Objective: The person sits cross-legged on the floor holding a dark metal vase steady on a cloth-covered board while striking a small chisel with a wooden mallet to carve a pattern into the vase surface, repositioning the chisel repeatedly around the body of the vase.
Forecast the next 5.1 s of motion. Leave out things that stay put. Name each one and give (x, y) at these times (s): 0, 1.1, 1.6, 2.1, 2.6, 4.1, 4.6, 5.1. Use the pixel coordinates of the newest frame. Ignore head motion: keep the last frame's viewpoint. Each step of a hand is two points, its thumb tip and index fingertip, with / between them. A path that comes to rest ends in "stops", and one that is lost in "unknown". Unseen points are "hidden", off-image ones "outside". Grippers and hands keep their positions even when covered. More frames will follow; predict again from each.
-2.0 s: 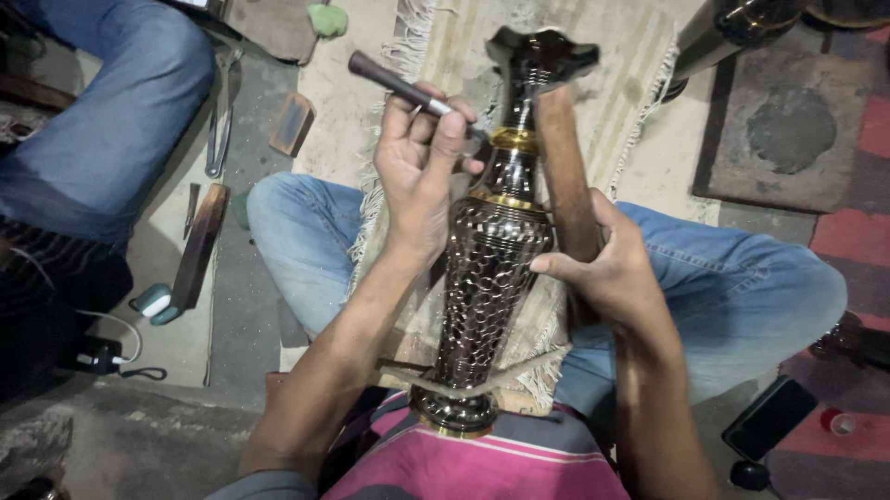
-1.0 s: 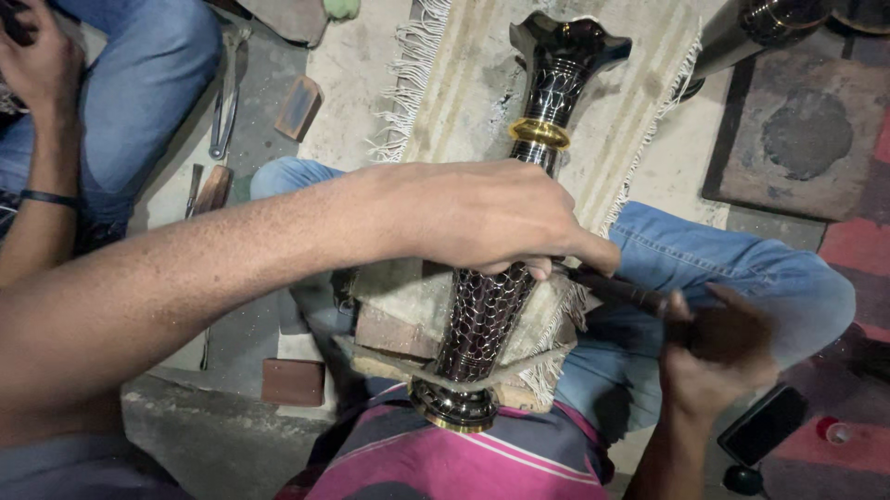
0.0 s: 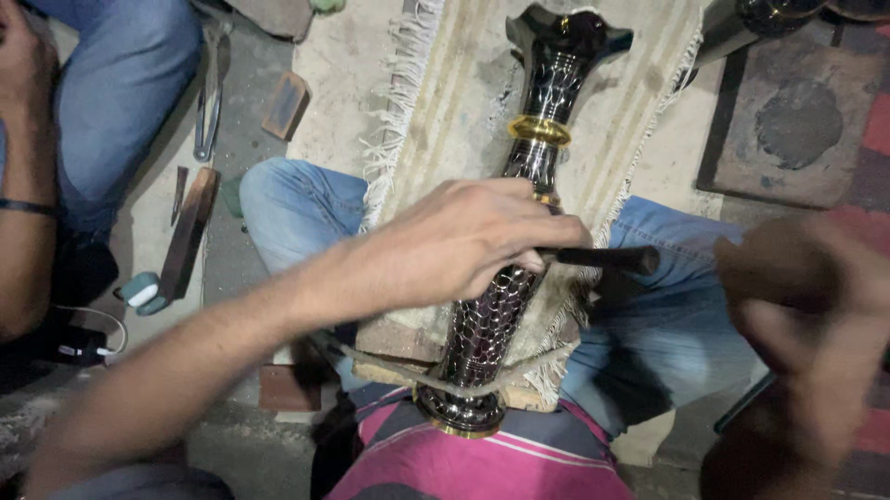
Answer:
small dark chisel: (595, 257) (545, 216) (604, 246) (620, 311) (608, 309) (556, 230) (553, 230) (510, 236)
wooden mallet stick: (793, 278) (654, 140) (775, 232) (817, 361) (833, 344) (739, 121) (700, 166) (818, 115)
left hand: (534, 249)/(581, 235) (527, 247)/(527, 208) (546, 259)/(593, 231) (555, 271)/(614, 282) (507, 260)/(596, 273) (523, 262)/(535, 214) (509, 262)/(535, 218) (503, 264)/(502, 235)
right hand: (734, 292)/(775, 224) (727, 196)/(715, 122) (734, 237)/(767, 234) (716, 278)/(751, 286) (739, 284)/(786, 274) (695, 216)/(734, 118) (704, 242)/(767, 162) (701, 251)/(766, 178)

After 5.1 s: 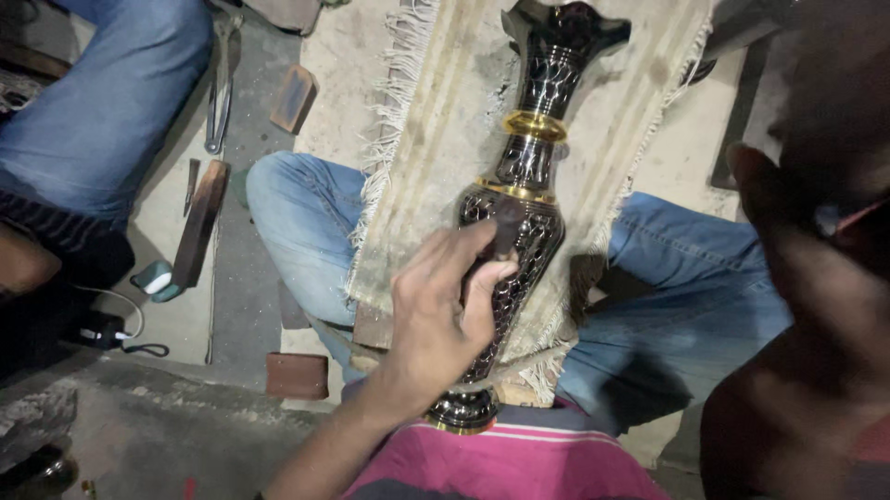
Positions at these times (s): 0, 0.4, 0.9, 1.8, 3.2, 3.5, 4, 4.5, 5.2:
engraved black vase with gold rings: (517, 229) (517, 229) (517, 229) (517, 229) (634, 122) (541, 83) (299, 83) outside outside
smooth black vase with gold rings: (744, 25) (744, 25) (744, 25) (744, 25) (744, 25) (744, 25) (744, 25) (744, 25) outside
small dark chisel: (506, 233) (523, 232) (557, 244) (317, 283) (316, 199) (372, 19) hidden hidden (251, 148)
wooden mallet stick: (834, 111) (676, 192) (841, 234) (719, 252) (589, 338) stops
left hand: (498, 261)/(497, 232) (504, 260)/(506, 225) (511, 271)/(535, 230) (345, 302)/(351, 295) (341, 224)/(349, 203) (443, 91)/outside outside outside (288, 112)/(298, 117)
right hand: (704, 252)/(773, 177) (718, 271)/(790, 202) (738, 276)/(811, 214) (647, 298)/(682, 285) (726, 37)/outside (541, 104)/outside (471, 243)/(507, 163) (807, 1)/outside outside

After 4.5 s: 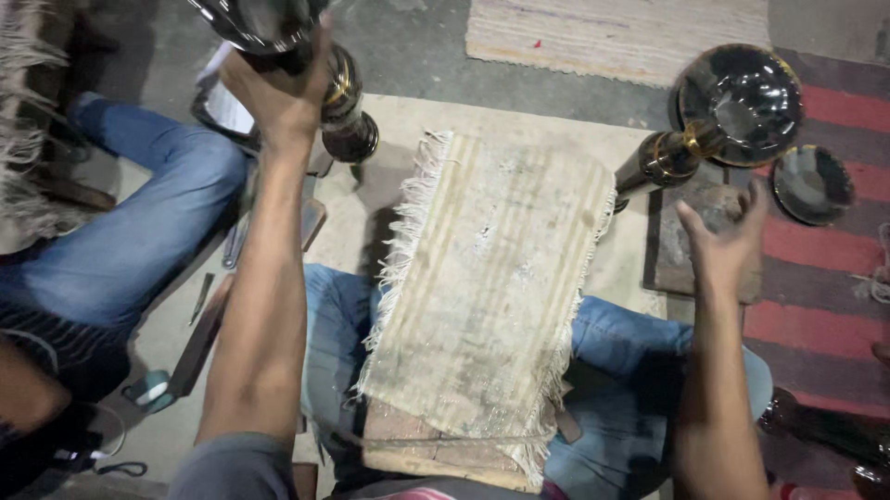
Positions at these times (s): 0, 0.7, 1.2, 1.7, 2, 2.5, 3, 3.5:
engraved black vase with gold rings: (323, 81) (372, 126) stops
smooth black vase with gold rings: (670, 156) (725, 209) (707, 377) (489, 310) (484, 326) (484, 326) (483, 327) (486, 336)
small dark chisel: hidden (277, 269) (414, 462) (388, 404) (332, 339) (403, 288) (431, 197) (403, 226)
wooden mallet stick: (565, 421) (565, 421) (565, 421) (565, 421) (628, 305) (614, 370) (535, 260) (548, 282)
rope strap: (445, 443) (445, 443) (470, 464) (468, 437) (468, 452) stops
left hand: outside (313, 242)/(316, 244) (427, 461)/(411, 445) (384, 403)/(392, 372) (342, 355)/(343, 341) (422, 305)/(408, 284) (455, 214)/(447, 196) (430, 245)/(421, 229)
right hand: (670, 176)/(768, 129) (738, 153)/(815, 145) (783, 466)/(818, 398) (464, 224)/(471, 213) (597, 285)/(612, 268) (610, 375)/(616, 354) (499, 328)/(517, 280) (518, 339)/(543, 299)

